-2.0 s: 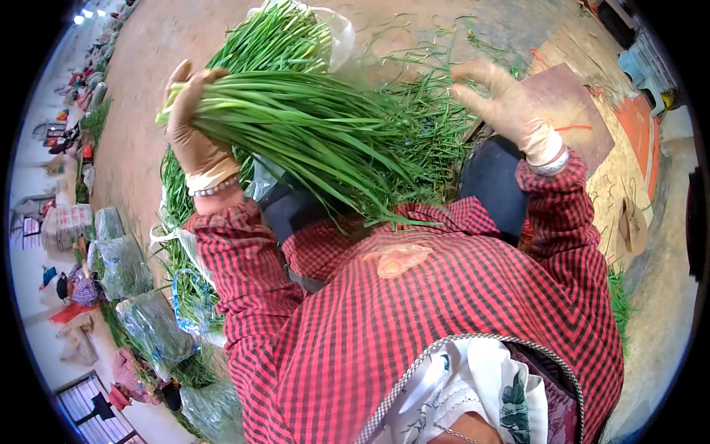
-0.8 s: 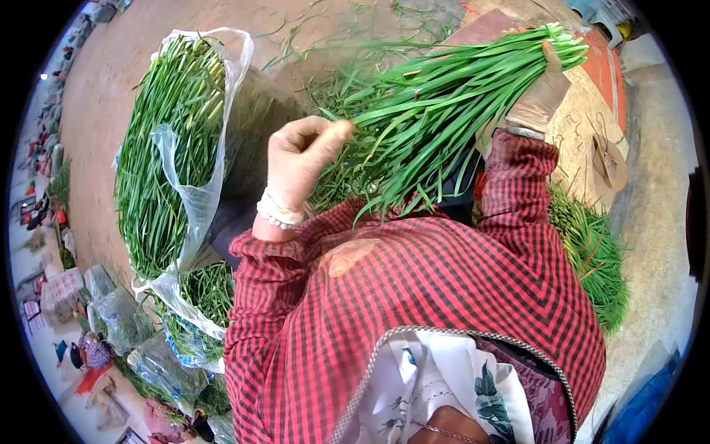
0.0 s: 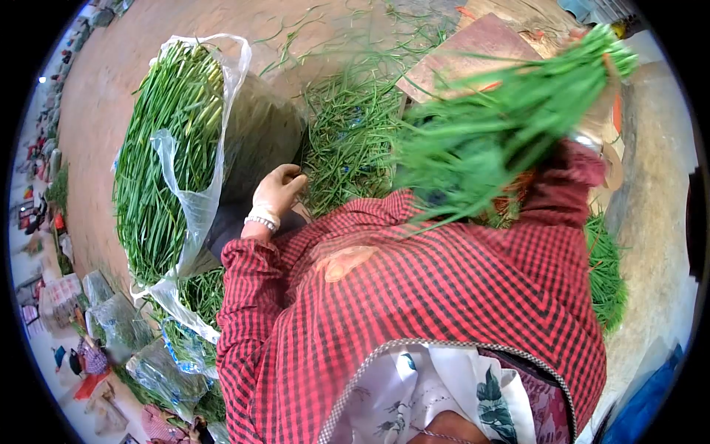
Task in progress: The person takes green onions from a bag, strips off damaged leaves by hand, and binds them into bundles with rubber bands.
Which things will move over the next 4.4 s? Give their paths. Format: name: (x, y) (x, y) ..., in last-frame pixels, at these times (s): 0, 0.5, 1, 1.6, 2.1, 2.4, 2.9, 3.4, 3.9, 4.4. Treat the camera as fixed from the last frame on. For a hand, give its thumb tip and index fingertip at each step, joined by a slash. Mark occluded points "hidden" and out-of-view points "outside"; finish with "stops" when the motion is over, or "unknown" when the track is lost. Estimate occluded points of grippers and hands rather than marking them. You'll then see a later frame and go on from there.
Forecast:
bunch of green onions: (516, 117) (510, 101) (471, 106) (430, 86) stops
bunch of green onions: hidden hidden hidden (148, 102) (140, 96) (127, 113) (121, 130) (94, 230) (48, 305) (375, 170)
left hand: (303, 177)/(297, 173) (331, 200)/(325, 191) (181, 161)/(170, 145) (166, 102)/(134, 97) (161, 96)/(134, 78) (137, 102)/(126, 94) (122, 126)/(129, 103) (83, 245)/(68, 240) unknown
right hand: (607, 59)/(583, 38) (490, 59)/(500, 45) (436, 53)/(456, 24) (181, 84)/(170, 49) (149, 86)/(141, 65) (133, 84)/(129, 61) (98, 119)/(104, 120) (134, 96)/(150, 88) unknown

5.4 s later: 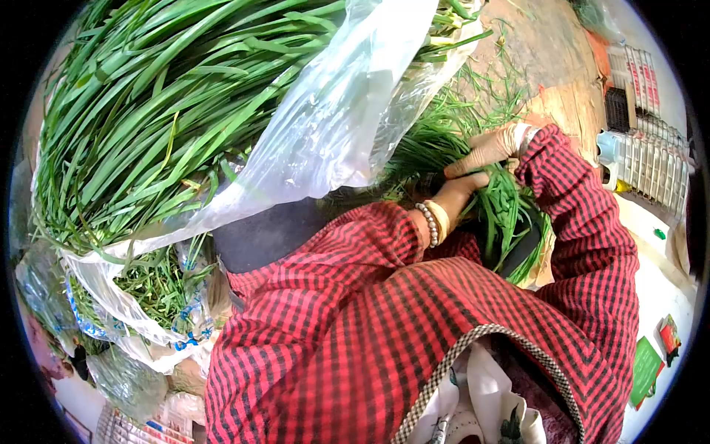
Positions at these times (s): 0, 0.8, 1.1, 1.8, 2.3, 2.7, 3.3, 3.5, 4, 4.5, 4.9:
bunch of green onions: (455, 161) (463, 121) (454, 140) (535, 173) (488, 230) (454, 276) (399, 242) (424, 264) (443, 270) (406, 271) (410, 290)
left hand: (489, 173)/(496, 175) (462, 173)/(468, 185) (443, 128)/(467, 144) (494, 220)/(498, 183) (418, 331)/(435, 267) (411, 362)/(417, 309) (367, 352)/(358, 305) (388, 347)/(400, 294) (375, 350)/(399, 299) (340, 337)/(386, 289) (331, 350)/(384, 315)
right hand: (444, 176)/(448, 167) (504, 140)/(496, 119) (460, 179)/(467, 150) (570, 197)/(541, 162) (557, 132)/(540, 120) (496, 92)/(485, 88) (532, 227)/(530, 152) (491, 288)/(579, 210) (568, 145)/(542, 137) (480, 313)/(511, 243) (499, 165)/(498, 154)

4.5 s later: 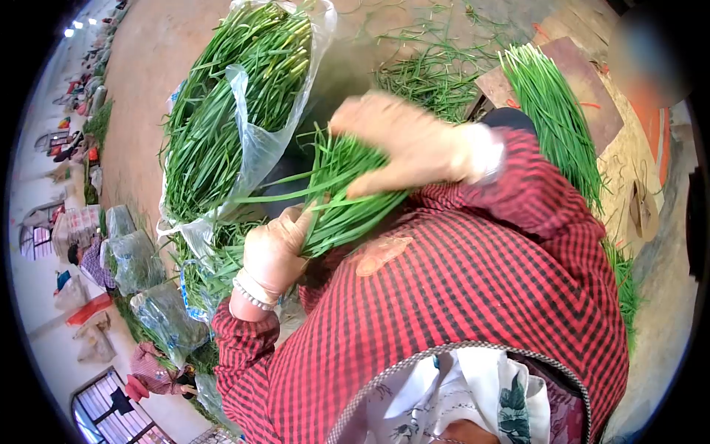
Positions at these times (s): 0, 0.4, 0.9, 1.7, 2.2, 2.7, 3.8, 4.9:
bunch of green onions: (344, 194) (348, 206) (355, 213) (362, 230) (347, 213) (344, 215) (352, 220) (346, 221)
left hand: (308, 250)/(318, 201) (297, 255)/(316, 217) (298, 264)/(319, 229) (309, 282)/(319, 244) (304, 274)/(299, 233) (304, 269)/(305, 231) (300, 271)/(316, 238) (300, 271)/(310, 236)
right hand: (357, 188)/(346, 126) (425, 99)/(431, 93) (411, 129)/(413, 127) (421, 207)/(399, 198) (438, 115)/(439, 120) (381, 178)/(385, 158) (435, 117)/(452, 107) (408, 127)/(407, 112)

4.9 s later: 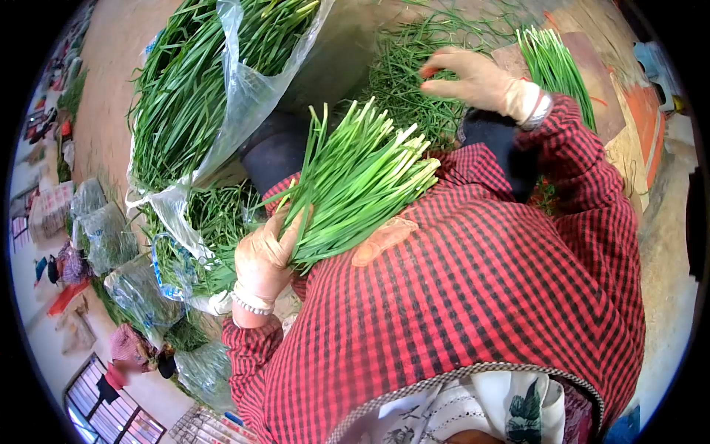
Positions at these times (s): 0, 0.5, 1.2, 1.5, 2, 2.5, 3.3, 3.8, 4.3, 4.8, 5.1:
bunch of green onions: (349, 189) (353, 187) (352, 184) (355, 152) (340, 135) (365, 141) (352, 129) (348, 121) (349, 125) (347, 128) (353, 129)
left hand: (292, 247)/(308, 205) (290, 243)/(312, 204) (299, 244)/(310, 201) (310, 230)/(307, 188) (323, 227)/(319, 198) (334, 232)/(338, 205) (307, 220)/(314, 184) (304, 222)/(308, 183) (320, 220)/(320, 185) (309, 218)/(307, 188) (315, 223)/(316, 189)
right hand: (430, 88)/(427, 72) (387, 78)/(386, 87) (449, 42)/(440, 58) (423, 76)/(395, 82) (477, 22)/(464, 16) (417, 32)/(419, 46) (453, 17)/outside (460, 6)/(464, 1) (411, 56)/(405, 42) (459, 23)/(450, 13) (418, 63)/(413, 49)

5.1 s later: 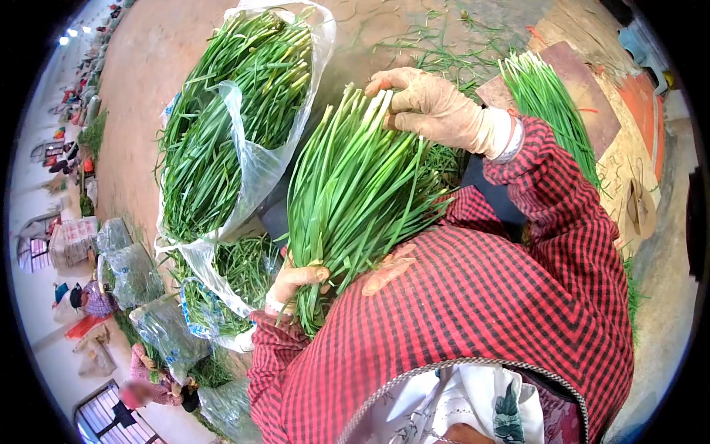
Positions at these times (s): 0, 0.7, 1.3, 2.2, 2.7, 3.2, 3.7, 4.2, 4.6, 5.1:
bunch of green onions: (349, 189) (339, 172) (332, 142) (483, 89) (368, 160) (363, 182) (370, 183) (368, 184) (246, 134) (287, 137)
left hand: (322, 271)/(323, 242) (317, 247)/(320, 220) (334, 221)/(326, 192) (335, 135)/(373, 101) (264, 132)/(315, 79) (315, 119)/(312, 83) (307, 124)/(313, 75) (302, 130)/(313, 74) (135, 124)/(135, 80) (175, 110)/(171, 80)
right hand: (391, 129)/(385, 116) (396, 94)/(403, 95) (430, 180)/(408, 176) (515, 128)/(474, 98) (393, 193)/(392, 94) (356, 183)/(357, 115) (336, 105)/(337, 94) (390, 31)/(391, 17) (381, 157)/(374, 138) (335, 127)/(307, 94)

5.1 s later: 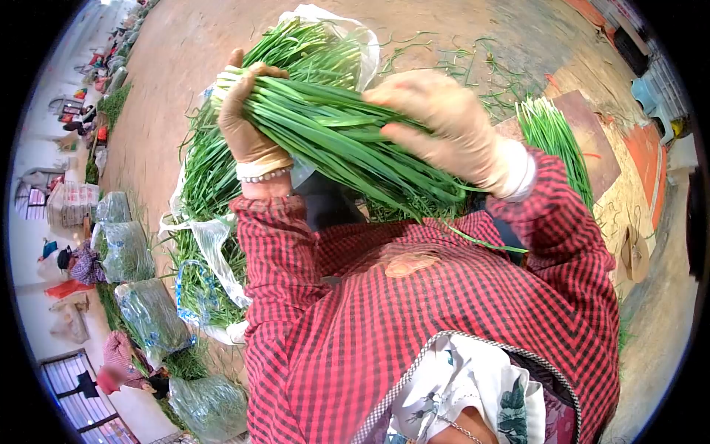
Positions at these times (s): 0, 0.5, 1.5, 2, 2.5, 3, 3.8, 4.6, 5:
bunch of green onions: (338, 133) (325, 130) (303, 149) (302, 155) (467, 124) (510, 152) (546, 157) (555, 159) (555, 159)
red rubber band: (591, 155) (591, 155) (591, 155) (591, 155) (591, 155) (591, 155) (591, 155) (587, 156) (589, 136)
left hand: (248, 79)/(243, 54) (268, 74)/(252, 59) (185, 133)/(182, 108) (175, 159)/(169, 134) (427, 44)/(435, 14) (384, 112)/(389, 101) (538, 154)/(533, 139) (528, 161)/(522, 153) (526, 163)/(522, 156)
right hand: (392, 129)/(377, 96) (388, 144)/(392, 139) (384, 189)/(391, 184) (475, 138)/(473, 123) (450, 100)/(449, 64) (583, 115)/(573, 106) (545, 132)/(572, 120) (581, 153)/(584, 159) (584, 141)/(582, 139)

